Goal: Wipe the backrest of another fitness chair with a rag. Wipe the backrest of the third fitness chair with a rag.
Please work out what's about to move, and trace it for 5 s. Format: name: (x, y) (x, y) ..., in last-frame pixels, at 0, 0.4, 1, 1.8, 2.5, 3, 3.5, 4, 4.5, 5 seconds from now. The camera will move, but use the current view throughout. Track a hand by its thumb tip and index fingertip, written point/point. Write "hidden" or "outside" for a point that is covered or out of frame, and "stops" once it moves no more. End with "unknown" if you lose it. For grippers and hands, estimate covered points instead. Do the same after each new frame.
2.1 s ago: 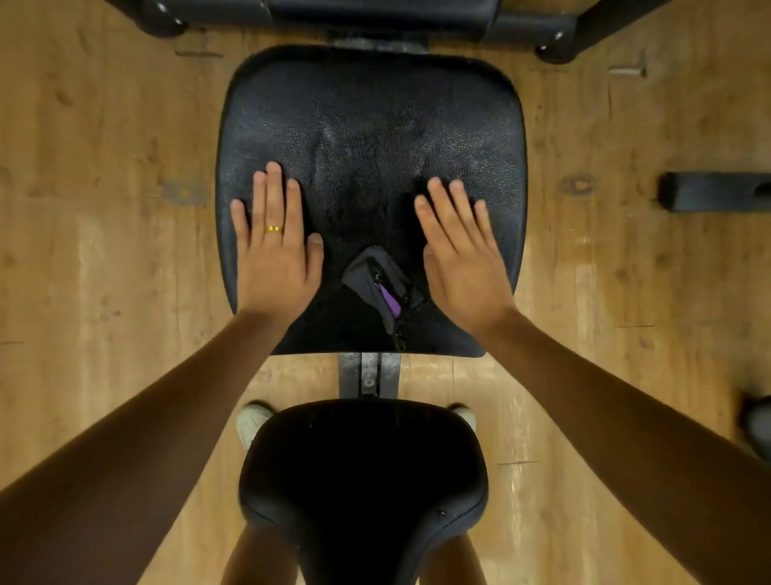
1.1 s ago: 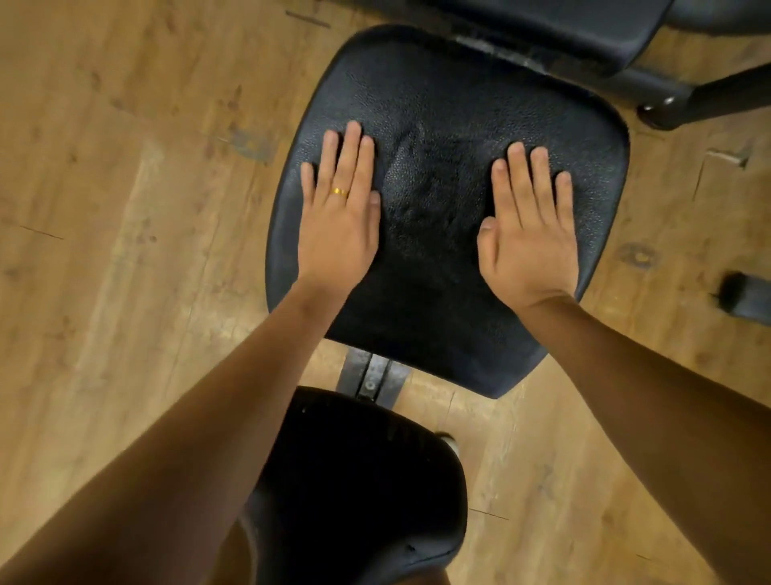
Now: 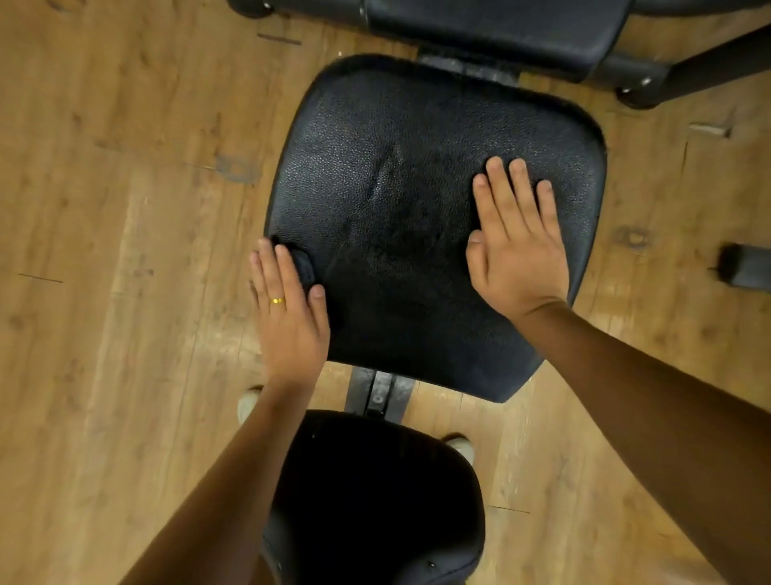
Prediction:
dark gray rag with purple patch: (300, 268) (338, 261) (350, 255) (362, 284) hidden hidden hidden hidden hidden hidden
left hand: (309, 284)/(271, 251) (364, 269)/(319, 245) (348, 270)/(326, 219) (303, 301)/(352, 241) unknown
right hand: (482, 226)/(489, 171) (483, 227)/(490, 172) (483, 227)/(489, 173) (485, 282)/(492, 222) unknown

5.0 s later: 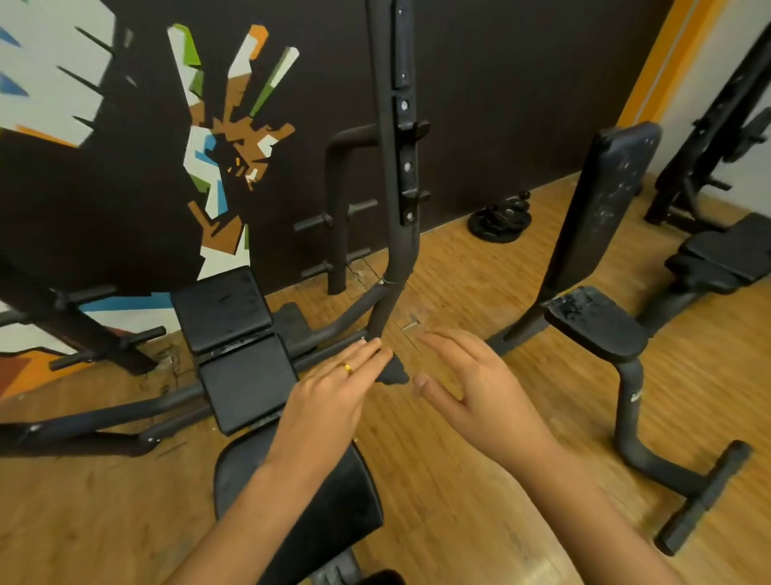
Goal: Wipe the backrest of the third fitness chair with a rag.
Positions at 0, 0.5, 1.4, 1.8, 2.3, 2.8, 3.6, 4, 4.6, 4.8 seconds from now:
dark gray rag with purple patch: (390, 370) (476, 384) (683, 326) (665, 264) (650, 214) (633, 155) (619, 164) stops
left hand: (358, 401)/(388, 356) (420, 399)/(471, 369) (638, 332)/(682, 309) (649, 273)/(679, 255) (625, 227)/(644, 197) (622, 157)/(629, 143) (620, 172)/(619, 155) stops
right hand: (418, 375)/(421, 332) (512, 395)/(527, 345) (737, 359)/(741, 312) (723, 299)/(719, 261) (682, 221)/(668, 197) (641, 172)/(640, 148) (624, 178)/(636, 151) stops

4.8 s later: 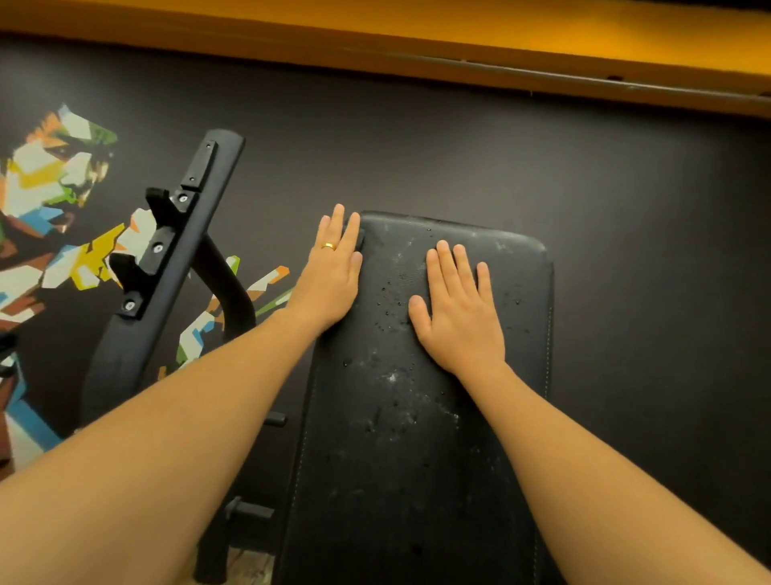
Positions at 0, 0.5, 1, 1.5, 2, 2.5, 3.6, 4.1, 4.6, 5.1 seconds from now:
dark gray rag with purple patch: (359, 239) (360, 225) (359, 241) (352, 259) (348, 272) (350, 284) (335, 352) (335, 374) (321, 474) (309, 526)
left hand: (356, 250)/(351, 212) (353, 232)/(351, 196) (352, 247)/(348, 210) (345, 267)/(344, 230) (343, 284)/(338, 245) (343, 298)/(338, 257) (330, 364)/(322, 320) (328, 388)/(320, 344) (316, 497)/(313, 440) (305, 555)/(298, 499)
right hand: (419, 295)/(438, 249) (417, 296)/(435, 252) (418, 296)/(436, 252) (416, 297)/(435, 253) (417, 298)/(434, 254) (419, 297)/(436, 252) (419, 297)/(435, 255) (419, 302)/(433, 259) (429, 444)/(448, 385) (428, 440)/(449, 383)

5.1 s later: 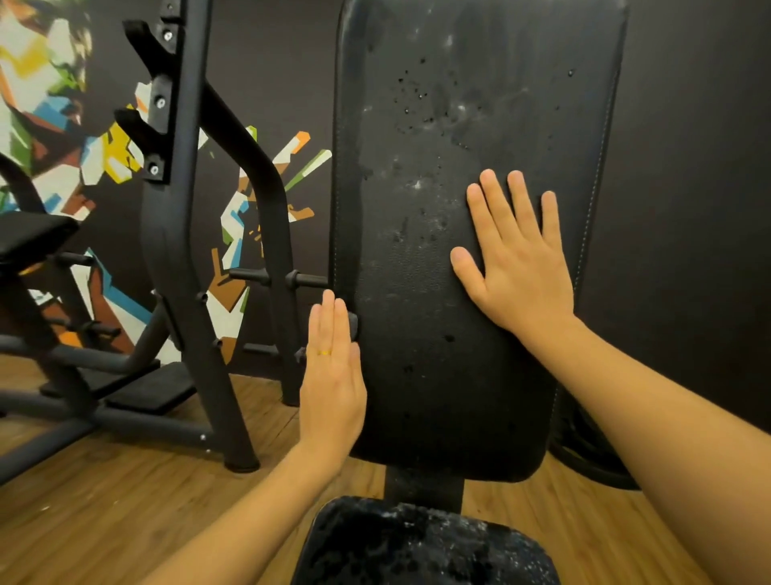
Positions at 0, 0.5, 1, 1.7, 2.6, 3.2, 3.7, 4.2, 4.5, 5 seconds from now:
dark gray rag with purple patch: (352, 326) (358, 345) (357, 370) (357, 411) (517, 445) (518, 441) (446, 418) (362, 378) (365, 280) (361, 260)
left hand: (352, 348)/(338, 303) (354, 362)/(341, 317) (348, 385)/(341, 338) (348, 448)/(391, 440) (491, 494)/(540, 474) (494, 486)/(542, 467) (414, 453)/(459, 435) (358, 397)/(347, 347) (358, 301)/(340, 253) (361, 268)/(345, 222)

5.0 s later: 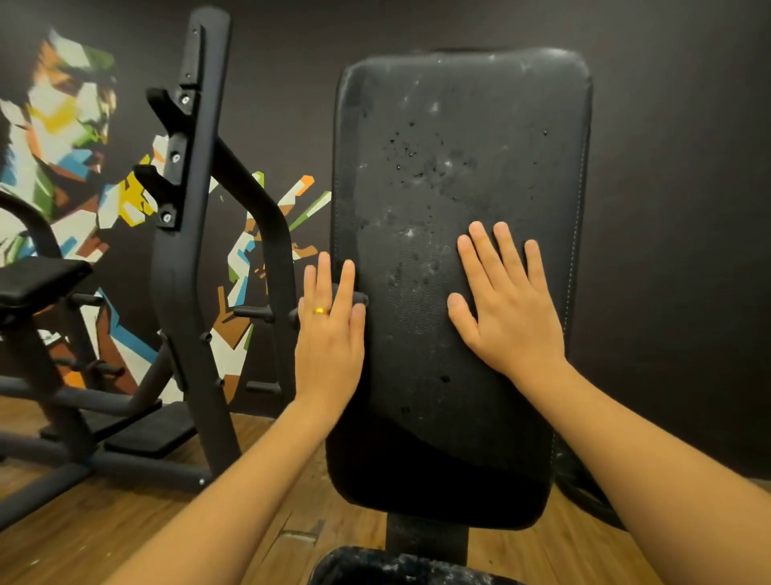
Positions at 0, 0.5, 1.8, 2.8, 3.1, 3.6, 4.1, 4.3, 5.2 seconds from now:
dark gray rag with purple patch: (358, 302) (372, 320) (372, 161) (381, 136) (384, 128) (378, 203) (377, 211) (380, 209) (414, 72)
left hand: (358, 308)/(342, 266) (376, 337)/(364, 293) (364, 169)/(354, 127) (379, 69)/(367, 29) (376, 142)/(364, 98) (379, 217)/(359, 172) (375, 224)/(368, 176) (374, 222)/(364, 174) (407, 82)/(415, 37)
right hand: (459, 290)/(474, 234) (459, 290)/(474, 234) (461, 292)/(474, 236) (458, 291)/(471, 235) (460, 292)/(473, 238) (458, 292)/(471, 238) (447, 269)/(449, 221) (456, 272)/(459, 220) (461, 290)/(468, 236)

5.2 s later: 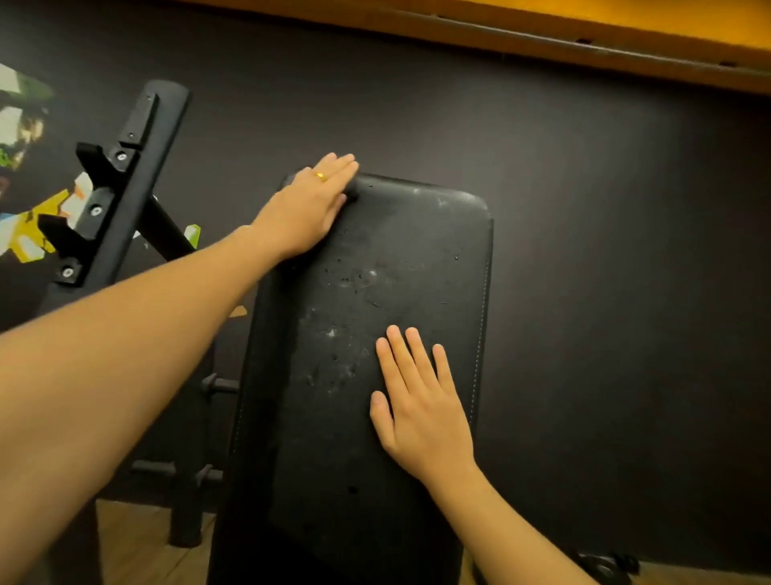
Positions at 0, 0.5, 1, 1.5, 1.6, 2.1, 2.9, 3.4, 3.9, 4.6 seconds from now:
dark gray rag with purple patch: (351, 189) (486, 222) (494, 229) (354, 199) (323, 193) (310, 225) (316, 235) (311, 284) (307, 294) (295, 354)
left hand: (344, 197)/(354, 163) (473, 224)/(495, 199) (483, 229)/(504, 213) (334, 206)/(355, 177) (313, 204)/(328, 171) (304, 237)/(301, 198) (307, 241)/(304, 201) (301, 302)/(299, 261) (295, 313)/(291, 270) (286, 371)/(280, 327)

